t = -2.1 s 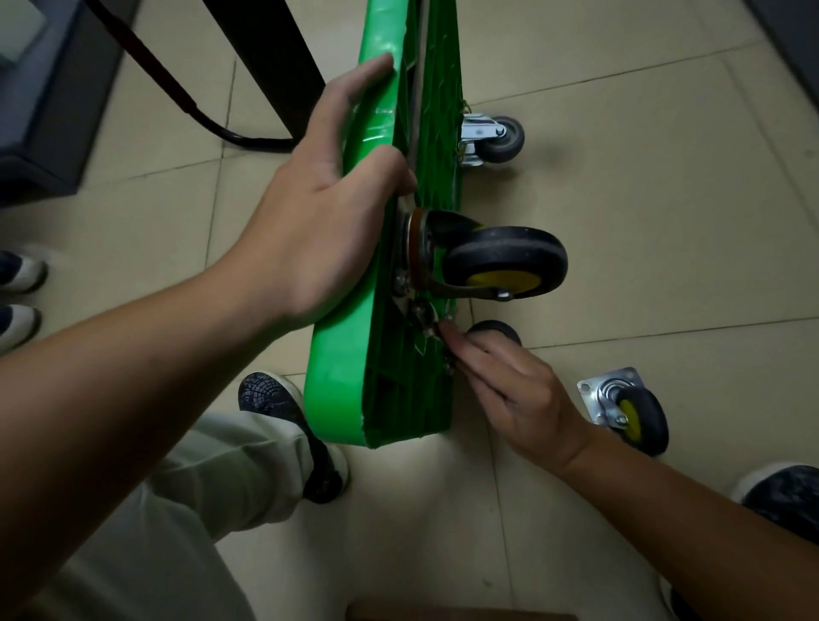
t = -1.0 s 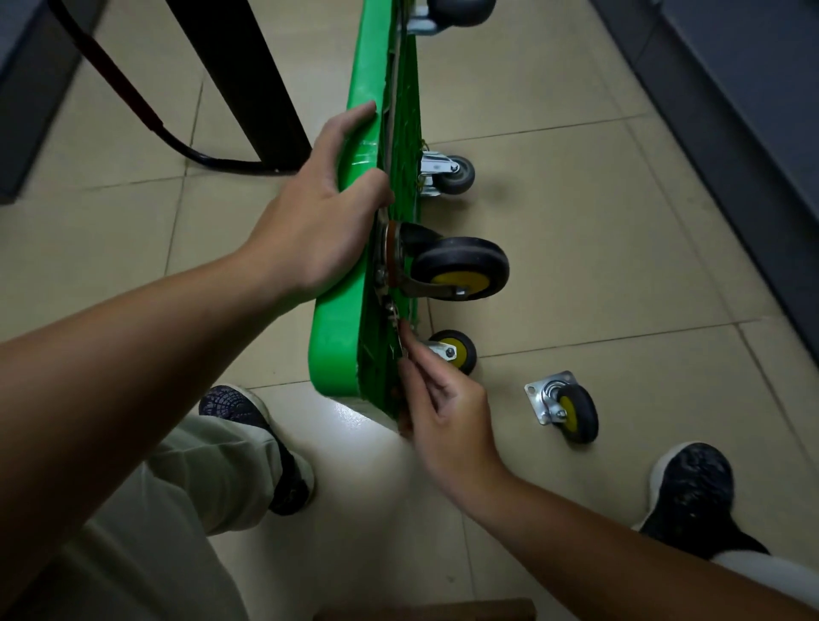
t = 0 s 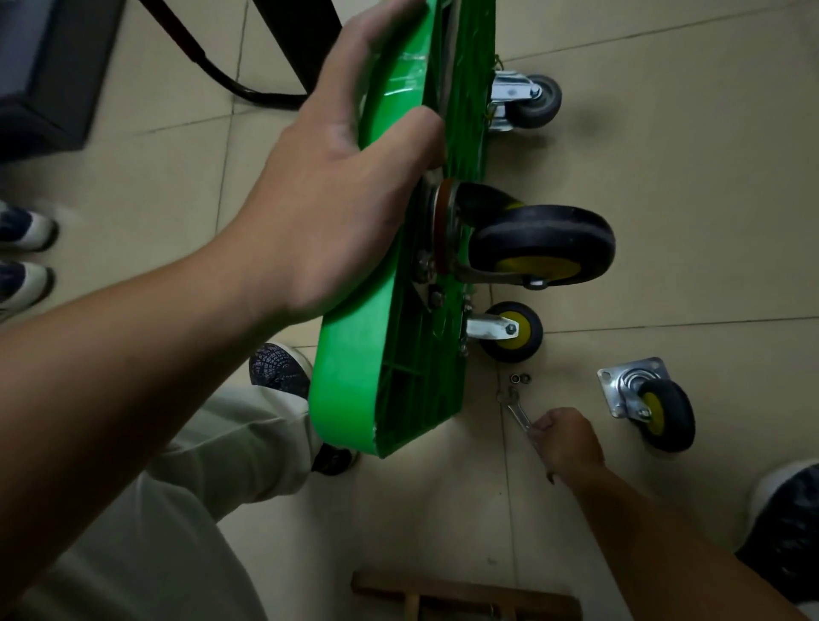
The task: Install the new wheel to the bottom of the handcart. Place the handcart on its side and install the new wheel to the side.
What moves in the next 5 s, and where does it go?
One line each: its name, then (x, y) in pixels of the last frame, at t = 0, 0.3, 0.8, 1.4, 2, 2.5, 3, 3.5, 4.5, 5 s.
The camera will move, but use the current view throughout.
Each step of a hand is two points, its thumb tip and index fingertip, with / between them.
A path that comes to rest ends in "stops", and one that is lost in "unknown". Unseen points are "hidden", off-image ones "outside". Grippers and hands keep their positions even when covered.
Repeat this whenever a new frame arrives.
green platform handcart: (435, 166) (434, 167) (432, 158) (430, 162) (430, 129) (362, 103) (370, 141) (460, 209) (603, 195) (592, 180)
small steel nut: (525, 379) (525, 379) (525, 379) (523, 379) (596, 288) hidden hidden hidden hidden (486, 284)
left hand: (431, 116)/(405, 6) (429, 119)/outside (422, 128)/outside (431, 119)/outside (471, 206)/outside (396, 236)/outside (273, 276)/(296, 68) (256, 270)/(294, 146) (296, 109)/(315, 25) (355, 165)/(343, 36)
right hand: (531, 434)/(533, 438) (539, 424)/(541, 422) (524, 392)/(528, 379) (514, 396)/(521, 388) (593, 294)/(592, 290) outside (366, 51)/outside (455, 127)/(539, 35) outside (487, 280)/(494, 263)

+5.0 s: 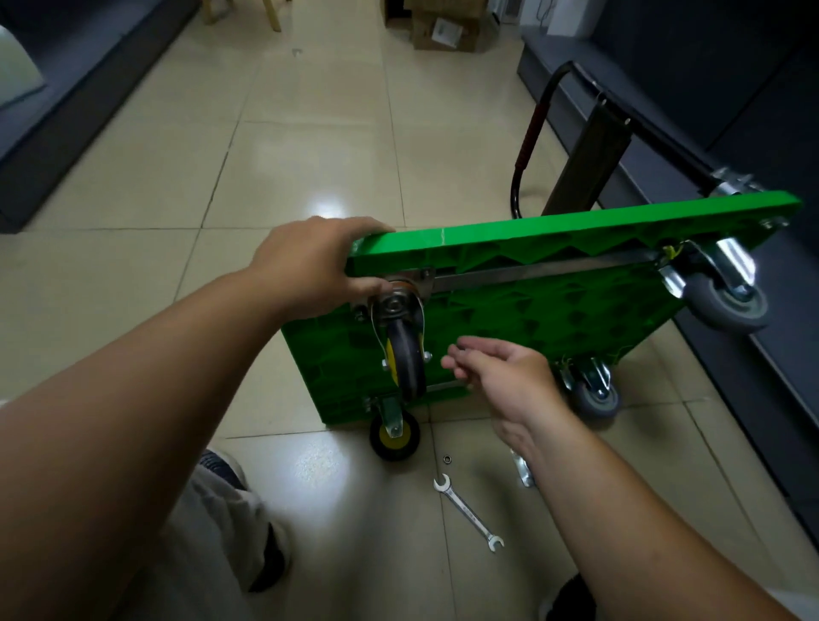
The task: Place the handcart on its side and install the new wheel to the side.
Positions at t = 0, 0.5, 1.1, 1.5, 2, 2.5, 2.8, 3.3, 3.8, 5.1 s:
green platform handcart: (512, 301) (499, 293) stops
small steel nut: (453, 357) (439, 288) (435, 279) (450, 283) (444, 279) (433, 280) stops
left hand: (393, 282)/(390, 221) (380, 281)/(393, 217) stops
right hand: (454, 354)/(457, 345) (429, 296)/(446, 285) (435, 289)/(446, 280) (440, 298)/(459, 279) (440, 282)/(448, 280) (429, 280)/(440, 276) (429, 285)/(439, 276) (426, 280)/(433, 282) (433, 277)/(437, 287) (430, 274)/(434, 285)

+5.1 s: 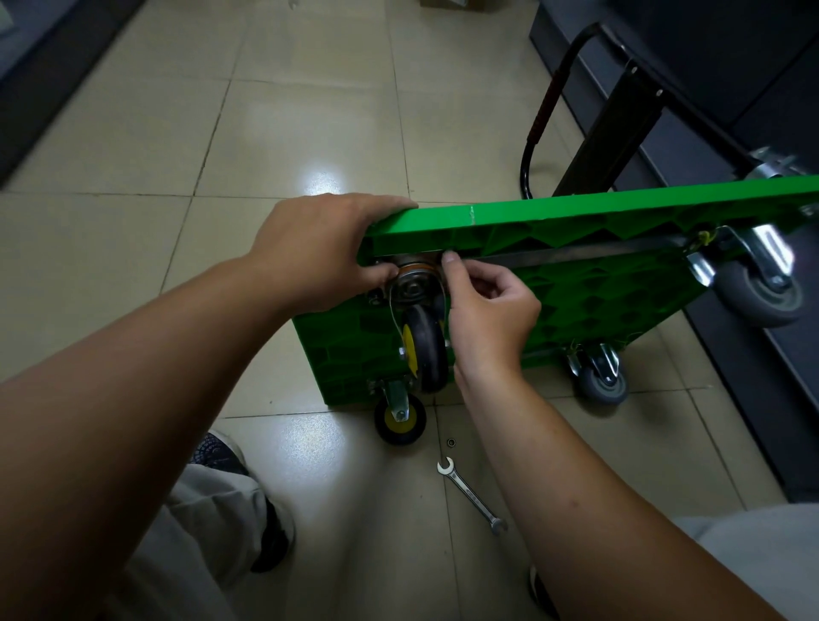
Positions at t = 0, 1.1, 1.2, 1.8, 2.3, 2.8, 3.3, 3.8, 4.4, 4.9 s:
green platform handcart: (530, 282) (500, 269) (501, 267) (547, 286) (548, 287) (544, 284) (538, 282) (541, 282) (539, 289) (537, 282)
silver open-end wrench: (471, 494) (466, 496) (464, 500) (551, 359) (534, 252) (521, 239) (511, 254) (470, 307) (515, 240) (487, 289)
left hand: (397, 258)/(416, 183) (408, 254)/(424, 200) (409, 253)/(423, 199) (433, 254)/(452, 197) (423, 257)/(449, 183) (421, 254)/(452, 185) (426, 252)/(455, 180) (425, 252)/(452, 183) (424, 263)/(466, 186) (426, 258)/(468, 183)
right hand: (454, 254)/(457, 267) (464, 493)/(469, 491) (460, 497)/(466, 496) (539, 364)/(540, 353) (531, 253)/(531, 253) (523, 238)/(520, 237) (520, 260)/(514, 253) (467, 314)/(468, 307) (517, 233)/(519, 239) (476, 288)/(474, 296)

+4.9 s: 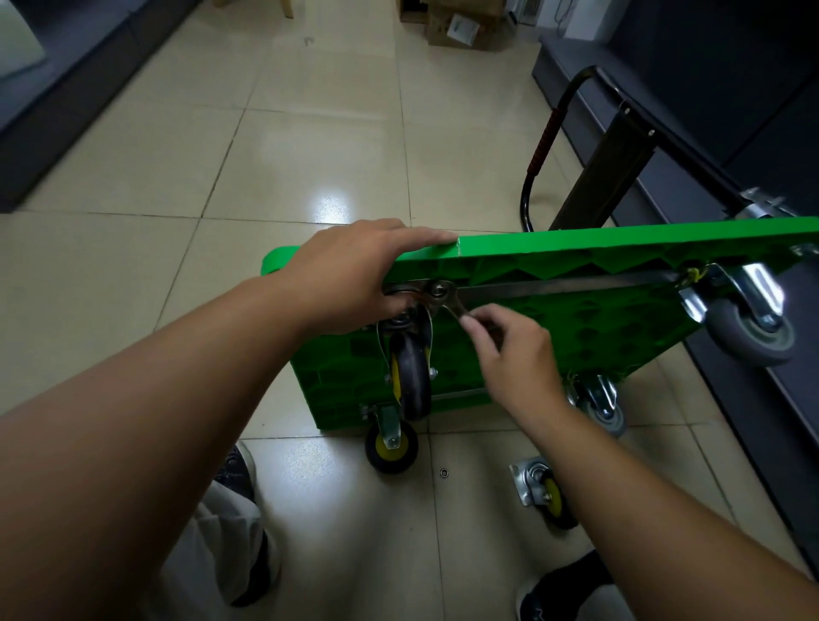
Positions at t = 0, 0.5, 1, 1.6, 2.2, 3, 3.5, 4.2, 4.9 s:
green platform handcart: (522, 318) (520, 324) (507, 334) (510, 325) stops
silver open-end wrench: (473, 323) (511, 362) (471, 269) (475, 311) (517, 370) (486, 277) (446, 333) (485, 266) (488, 269)
left hand: (414, 291)/(455, 220) (417, 294)/(457, 223) (392, 280)/(440, 229) (387, 273)/(437, 223) stops
right hand: (465, 320)/(463, 327) (508, 367)/(513, 375) (490, 255)/(501, 252) (474, 312)/(495, 324) (505, 372)/(533, 377) (483, 274)/(523, 260) (444, 331)/(445, 362) (489, 259)/(523, 245) (487, 265)/(527, 257)

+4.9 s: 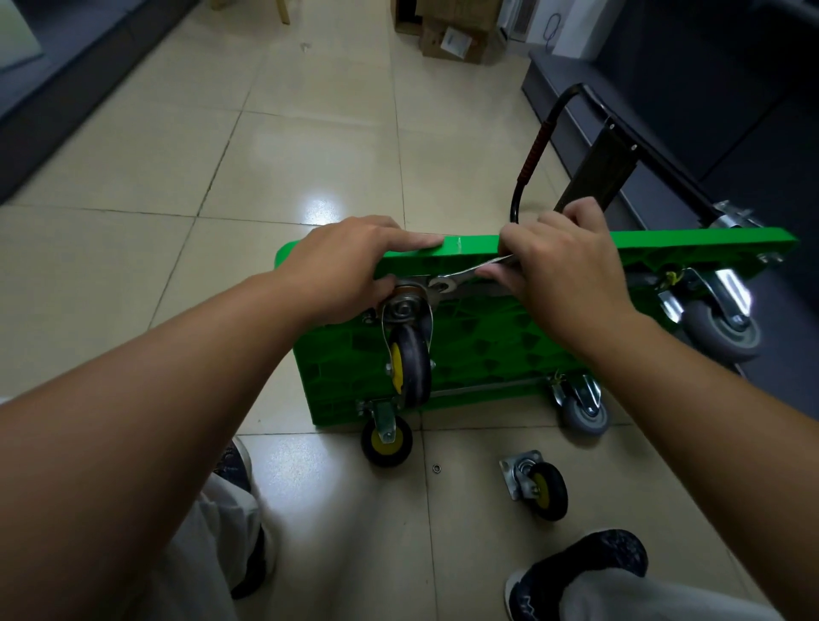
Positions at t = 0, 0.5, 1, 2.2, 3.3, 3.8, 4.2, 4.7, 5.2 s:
silver open-end wrench: (486, 266) (444, 325) (502, 323) (457, 350) (485, 285) (465, 343) (501, 310) (485, 271) (482, 269)
right hand: (485, 263)/(522, 256) (443, 323)/(439, 358) (501, 324)/(519, 321) (457, 355)/(461, 384) (497, 281)/(526, 292) (465, 346)/(460, 376) (509, 316)/(531, 323) (499, 258)/(534, 261) (498, 258)/(537, 259)

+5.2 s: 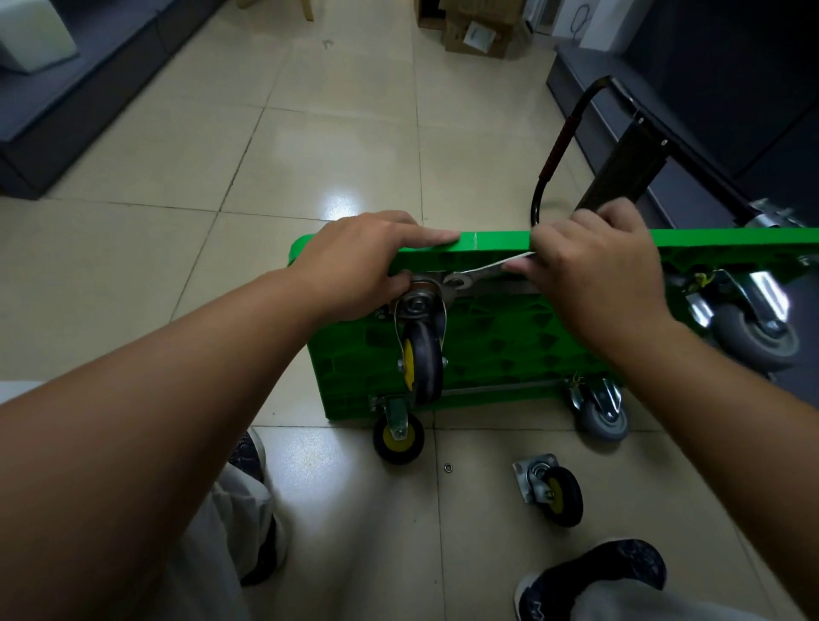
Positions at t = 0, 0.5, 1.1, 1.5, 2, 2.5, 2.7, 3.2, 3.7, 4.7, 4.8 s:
green platform handcart: (532, 318) (531, 316) (530, 319) (530, 317) (533, 316) (536, 326) (546, 318) (538, 310) (532, 304) (520, 309) (519, 308)
silver open-end wrench: (499, 266) (456, 344) (502, 266) (498, 265) (477, 326) (561, 311) (528, 285) (508, 276) (489, 306) (511, 287) (509, 285)
left hand: (406, 265)/(456, 218) (406, 266)/(456, 219) (407, 270)/(457, 221) (408, 265)/(456, 218) (407, 267)/(457, 219) (416, 281)/(452, 220) (403, 272)/(435, 203) (399, 275)/(440, 232) (403, 273)/(439, 228) stops
right hand: (516, 256)/(557, 257) (456, 353)/(450, 379) (514, 259)/(549, 247) (510, 259)/(554, 249) (476, 332)/(481, 363) (569, 317)/(590, 324) (543, 291)/(562, 294) (519, 272)/(539, 274) (492, 309)/(496, 330) (536, 288)/(539, 288) (530, 283)/(535, 286)

